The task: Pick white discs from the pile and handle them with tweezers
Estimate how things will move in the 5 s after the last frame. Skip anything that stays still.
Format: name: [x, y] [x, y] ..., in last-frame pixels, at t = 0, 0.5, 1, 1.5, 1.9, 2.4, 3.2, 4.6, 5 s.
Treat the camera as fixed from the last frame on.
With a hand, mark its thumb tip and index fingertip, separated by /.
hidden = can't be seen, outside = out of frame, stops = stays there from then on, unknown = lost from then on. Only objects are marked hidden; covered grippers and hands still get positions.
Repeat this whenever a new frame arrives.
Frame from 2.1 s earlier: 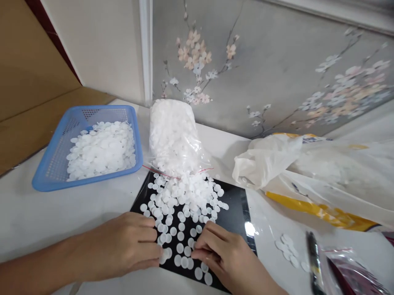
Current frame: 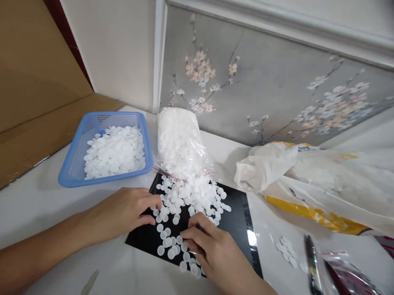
metal tweezers with red grip: hidden hidden hidden [206, 236] [186, 235] hidden hidden hidden [197, 223]
left hand: [155, 216]/[155, 215] [151, 207]/[149, 210] [151, 208]/[148, 217] [163, 237]/[156, 242] [162, 227]/[158, 238] [155, 221]/[154, 225] [157, 226]/[153, 236] [157, 205]/[162, 208] [156, 215]/[154, 221]
right hand: [197, 237]/[180, 236] [180, 242]/[167, 228] [194, 230]/[178, 224] [192, 237]/[191, 241] [185, 234]/[175, 233] [198, 237]/[178, 233] [195, 226]/[174, 219] [186, 234]/[171, 233] [199, 223]/[183, 220]

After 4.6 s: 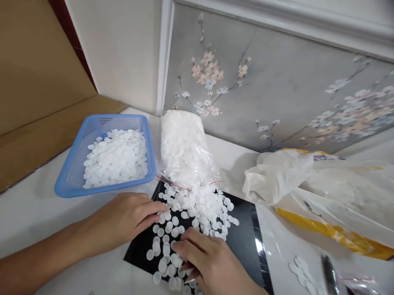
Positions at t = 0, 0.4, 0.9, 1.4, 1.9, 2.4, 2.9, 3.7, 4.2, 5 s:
metal tweezers with red grip: hidden [202, 238] [193, 233] [197, 232] [261, 249] [289, 268] [284, 269] [285, 273] [280, 251] [280, 265]
small white disc: hidden hidden hidden [180, 240] [242, 267] [296, 266] [289, 267] [290, 274] [205, 199] hidden
left hand: [159, 217]/[165, 219] [158, 228]/[156, 235] [160, 229]/[160, 238] [178, 241]/[178, 244] [251, 268]/[236, 277] [313, 266]/[295, 279] [303, 267]/[292, 287] [300, 274]/[287, 286] [210, 199]/[205, 213] [158, 214]/[159, 221]
right hand: [191, 250]/[175, 248] [205, 237]/[187, 234] [186, 234]/[180, 232] [193, 241]/[187, 243] [269, 270]/[241, 239] [310, 286]/[289, 245] [308, 288]/[281, 245] [310, 290]/[276, 248] [281, 248]/[269, 227] unknown

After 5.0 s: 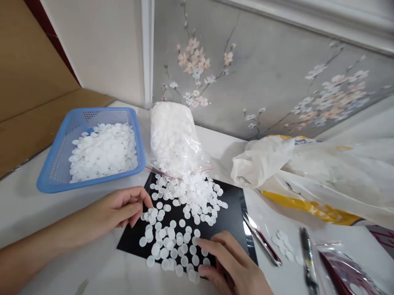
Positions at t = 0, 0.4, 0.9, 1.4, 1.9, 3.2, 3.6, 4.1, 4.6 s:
small white disc: hidden hidden hidden [169, 240] [167, 243] [186, 235] [182, 237] [183, 237] hidden
bunch of white discs: hidden hidden [136, 232] hidden hidden [148, 240] [155, 241] [156, 243] hidden
left hand: [147, 205]/[149, 211] [152, 218]/[152, 227] [155, 231]/[158, 240] [170, 235]/[161, 250] [169, 236]/[159, 253] [165, 211]/[174, 230] [158, 201]/[178, 219] [161, 207]/[180, 222] [95, 136]/[111, 136]

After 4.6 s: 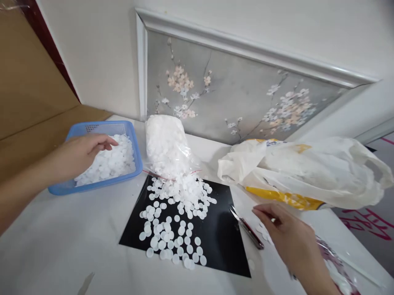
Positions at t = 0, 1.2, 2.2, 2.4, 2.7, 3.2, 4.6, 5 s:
left hand: [103, 145]/[114, 145] [189, 256]/[190, 274] [169, 220]/[165, 219] [173, 203]/[161, 217] [165, 238]/[159, 239] [150, 245]/[144, 259] [179, 248]/[185, 254] [198, 221]/[191, 227]
right hand: [255, 207]/[254, 212] [204, 260]/[198, 264] [225, 220]/[226, 227] [233, 224]/[235, 227] [204, 250]/[206, 252] [209, 234]/[216, 249] [208, 233]/[213, 241] [221, 229]/[221, 227]

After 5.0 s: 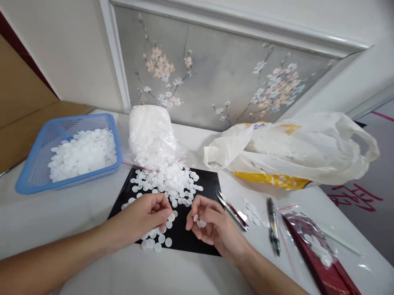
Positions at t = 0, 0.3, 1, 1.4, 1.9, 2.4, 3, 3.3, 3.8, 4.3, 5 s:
left hand: [175, 212]/[168, 218] [154, 208]/[157, 206] [163, 215]/[158, 222] [163, 209]/[162, 216] [161, 213]/[162, 221] [161, 201]/[156, 214] [159, 208]/[156, 211] [151, 196]/[149, 194] [149, 206]/[153, 212] [151, 202]/[150, 205] [139, 218]/[153, 221]
right hand: [198, 217]/[198, 216] [170, 229]/[167, 231] [180, 206]/[184, 207] [175, 213]/[171, 223] [177, 200]/[183, 211] [178, 213]/[173, 222] [176, 213]/[172, 216] [179, 205]/[176, 211] [171, 211]/[165, 218] [167, 220]/[161, 224] [157, 229]/[155, 233]

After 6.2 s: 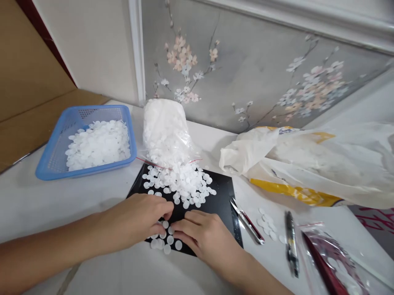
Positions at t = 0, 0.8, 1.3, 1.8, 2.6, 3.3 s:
left hand: [161, 228]/[166, 224] [178, 208]/[165, 213] [165, 217]/[169, 210] [158, 231]/[162, 235] [161, 216]/[153, 232] [155, 240]/[158, 240]
right hand: [175, 232]/[174, 233] [224, 214]/[222, 224] [181, 241]/[187, 245] [170, 242]/[166, 248] [177, 231]/[179, 239] [186, 231]/[184, 235]

